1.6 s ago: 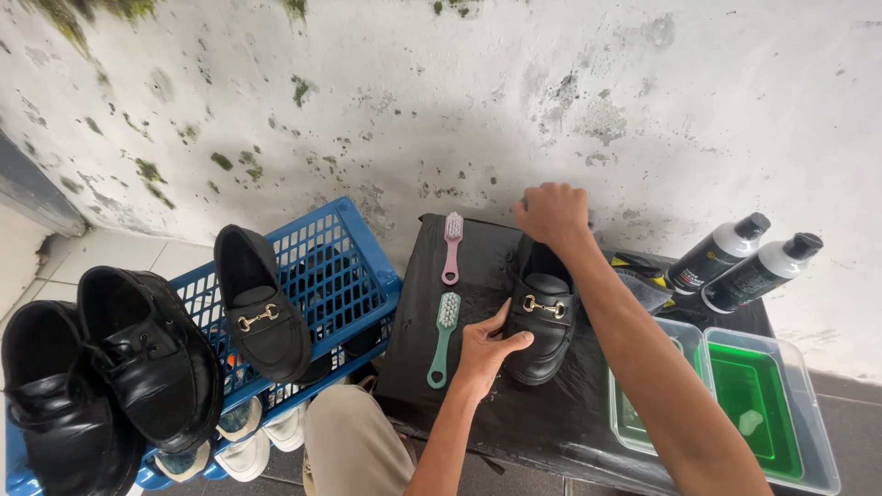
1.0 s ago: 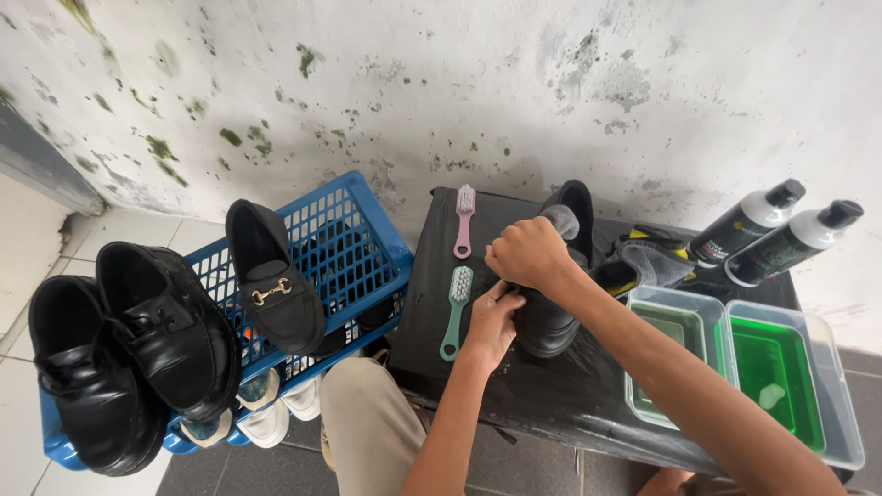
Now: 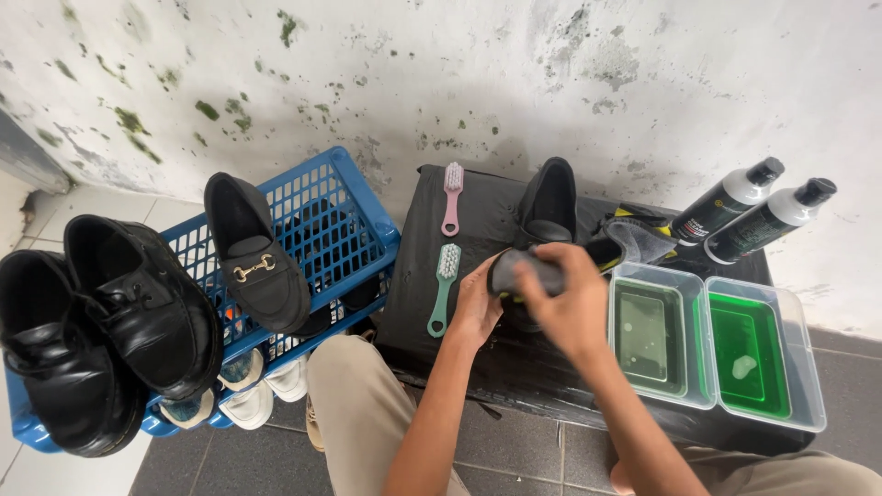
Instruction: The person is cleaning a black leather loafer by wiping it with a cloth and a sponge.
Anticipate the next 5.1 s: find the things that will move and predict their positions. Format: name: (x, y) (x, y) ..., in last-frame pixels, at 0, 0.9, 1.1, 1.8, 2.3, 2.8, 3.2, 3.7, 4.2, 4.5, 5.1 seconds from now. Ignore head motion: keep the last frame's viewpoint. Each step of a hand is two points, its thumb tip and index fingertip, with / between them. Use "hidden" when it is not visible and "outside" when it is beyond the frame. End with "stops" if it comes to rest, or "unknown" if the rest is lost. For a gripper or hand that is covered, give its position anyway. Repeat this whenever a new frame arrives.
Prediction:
grey and yellow cloth: (526, 274) (570, 293) (559, 273) (556, 304) (582, 297) (591, 286) (543, 301) (574, 276) (524, 307) (520, 340) (552, 268)
left hand: (498, 261)/(508, 252) (521, 274)/(513, 250) (520, 275)/(513, 250) (518, 273)/(510, 250) (521, 277)/(511, 253) (520, 275)/(510, 251) (518, 276)/(511, 251) (513, 275)/(507, 254) (519, 284)/(510, 252) (524, 277)/(510, 252) (514, 287)/(507, 261)
right hand: (520, 266)/(538, 254) (581, 312)/(557, 287) (567, 296)/(535, 264) (540, 331)/(540, 282) (587, 292)/(582, 292) (626, 275)/(633, 284) (533, 330)/(528, 278) (610, 304)/(602, 237) (542, 345)/(515, 299) (532, 360)/(512, 338) (535, 327)/(520, 267)

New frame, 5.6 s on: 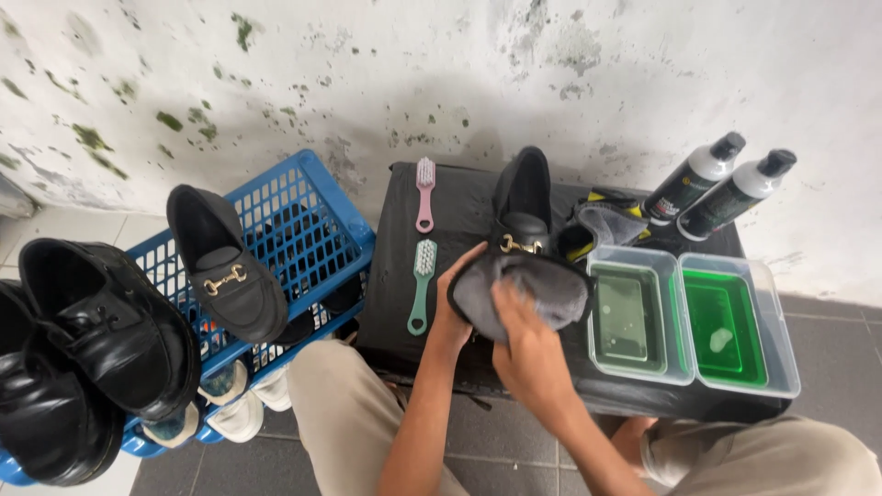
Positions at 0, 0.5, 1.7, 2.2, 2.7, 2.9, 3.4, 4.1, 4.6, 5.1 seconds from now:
black loafer with gold buckle: (521, 231) (519, 183) (524, 229) (525, 220) (522, 220) (508, 216) (512, 204) (502, 233) (507, 226) (498, 232)
grey and yellow cloth: (521, 289) (516, 251) (512, 292) (606, 171) (546, 169) (538, 189) (509, 256) (520, 165) (490, 265) (516, 151)
left hand: (485, 269)/(485, 245) (476, 258)/(478, 243) (466, 249)/(481, 248) (562, 291)/(469, 227) (545, 285)/(485, 227) (552, 273)/(482, 225) (521, 282)/(487, 252) (507, 269)/(478, 247) (497, 283)/(489, 271) (507, 275)/(486, 250)
right hand: (507, 335)/(490, 283) (481, 297)/(476, 251) (521, 359)/(497, 314) (625, 179)/(616, 162) (559, 209)/(539, 170) (554, 235)/(525, 194) (550, 299)/(506, 273) (513, 182)/(523, 165) (474, 275)/(500, 268) (500, 163)/(510, 142)

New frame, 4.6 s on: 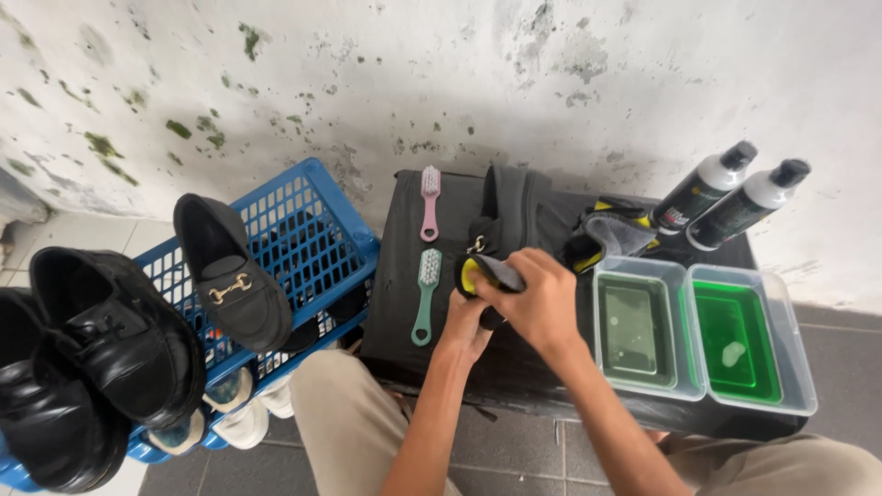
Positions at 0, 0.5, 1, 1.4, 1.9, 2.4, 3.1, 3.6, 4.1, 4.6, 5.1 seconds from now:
black loafer with gold buckle: (511, 234) (502, 240) (512, 234) (512, 253) (512, 265) (513, 261) (511, 238) (502, 244) (510, 244) (498, 247) (506, 244)
grey and yellow cloth: (493, 274) (521, 159) (504, 260) (509, 342) (537, 209) (526, 211) (496, 336) (516, 231) (561, 150) (488, 217) (546, 204)
left hand: (500, 291)/(492, 279) (510, 285)/(489, 258) (510, 296)/(499, 262) (492, 284)/(474, 264) (477, 281)/(527, 273) (493, 285)/(473, 248) (472, 283)/(529, 292) (477, 271)/(490, 265) (498, 275)/(479, 258) (485, 272)/(477, 259) (490, 276)/(479, 258)
right hand: (477, 285)/(503, 278) (505, 171)/(515, 150) (493, 273)/(490, 246) (487, 335)/(488, 314) (521, 208)/(538, 200) (516, 217)/(531, 205) (492, 343)/(485, 314) (520, 238)/(520, 229) (562, 151)/(564, 143) (491, 228)/(497, 222) (529, 206)/(554, 199)

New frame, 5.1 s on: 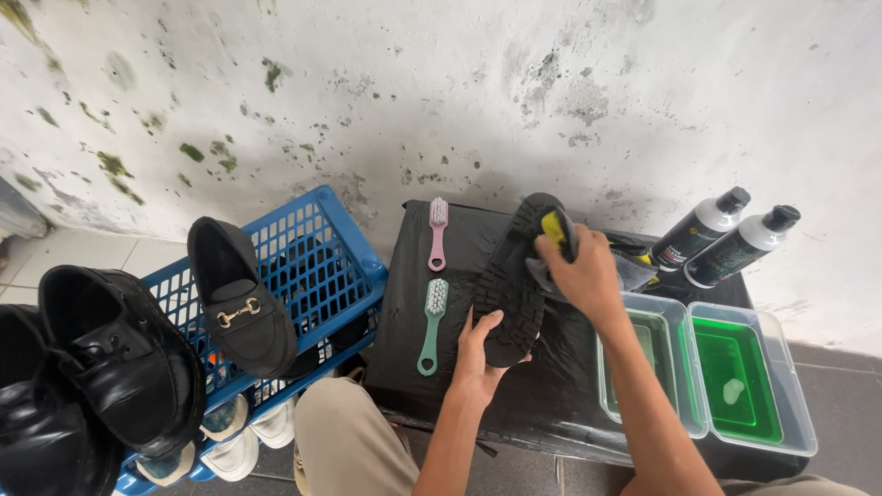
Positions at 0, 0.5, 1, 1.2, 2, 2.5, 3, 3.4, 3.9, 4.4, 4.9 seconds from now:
black loafer with gold buckle: (517, 278) (517, 280) (522, 278) (517, 282) (515, 271) (510, 269) (528, 267) (528, 271) (522, 277) (538, 262) (537, 277)
grey and yellow cloth: (555, 241) (533, 255) (557, 234) (512, 263) (517, 250) (539, 275) (512, 298) (500, 334) (565, 307) (500, 286) (497, 329)
left hand: (502, 309)/(489, 291) (508, 313)/(488, 295) (511, 310)/(484, 295) (509, 306)/(484, 294) (500, 303)/(486, 291) (482, 298)/(471, 284) (484, 308)/(479, 286) (500, 321)/(479, 292) (485, 304)/(479, 283) (485, 318)/(479, 297) (487, 325)/(483, 300)
right hand: (541, 242)/(563, 237) (530, 275)/(545, 273) (563, 252)/(553, 224) (530, 270)/(506, 248) (553, 259)/(533, 241) (538, 287)/(536, 264) (529, 312)/(514, 289) (526, 352)/(511, 329) (565, 297)/(560, 303) (485, 303)/(499, 278) (491, 348)/(500, 332)

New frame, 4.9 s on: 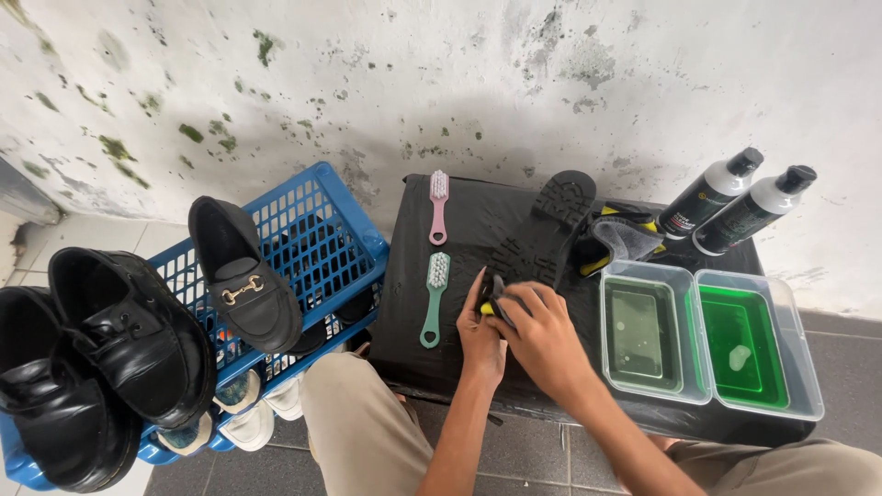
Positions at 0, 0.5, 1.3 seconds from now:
grey and yellow cloth: (496, 300) (550, 174) (562, 224)
left hand: (488, 297)/(484, 273) (493, 293)/(483, 268) (560, 310)/(484, 257)
right hand: (491, 319)/(499, 303) (542, 183)/(558, 176) (564, 211)/(554, 216)

